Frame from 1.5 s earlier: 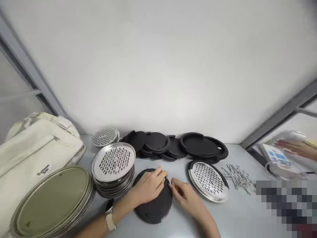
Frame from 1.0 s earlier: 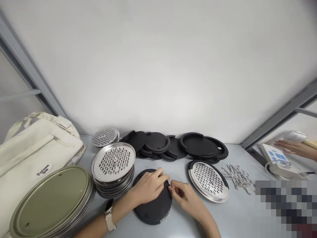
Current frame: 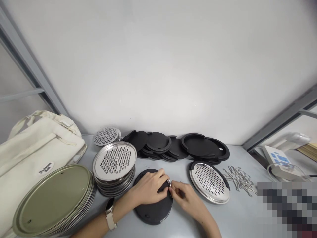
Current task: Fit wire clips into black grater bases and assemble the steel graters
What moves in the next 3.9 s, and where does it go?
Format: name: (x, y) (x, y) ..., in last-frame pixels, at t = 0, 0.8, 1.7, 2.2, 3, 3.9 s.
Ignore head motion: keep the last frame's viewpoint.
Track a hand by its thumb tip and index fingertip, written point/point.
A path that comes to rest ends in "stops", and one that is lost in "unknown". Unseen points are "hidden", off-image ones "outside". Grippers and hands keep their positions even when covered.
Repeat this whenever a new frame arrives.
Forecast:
left hand: (166, 189)/(167, 183) (166, 188)/(171, 180) (166, 189)/(173, 180) (166, 189)/(173, 180) (166, 189)/(166, 182) (166, 189)/(167, 183)

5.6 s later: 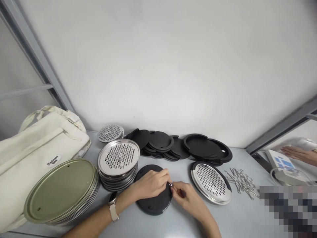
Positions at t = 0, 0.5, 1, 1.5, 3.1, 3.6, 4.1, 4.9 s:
left hand: (166, 183)/(169, 184) (166, 182)/(164, 178) (168, 185)/(169, 178) (169, 186)/(171, 181) (165, 181)/(169, 182) (166, 181)/(169, 181) (166, 181)/(170, 181) (167, 181)/(166, 183)

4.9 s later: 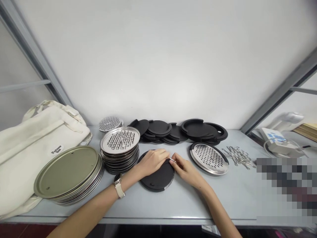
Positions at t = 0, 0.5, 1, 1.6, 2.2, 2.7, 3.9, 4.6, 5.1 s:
left hand: (167, 158)/(166, 161) (167, 158)/(168, 160) (169, 162)/(170, 159) (168, 163)/(173, 154) (169, 164)/(169, 161) stops

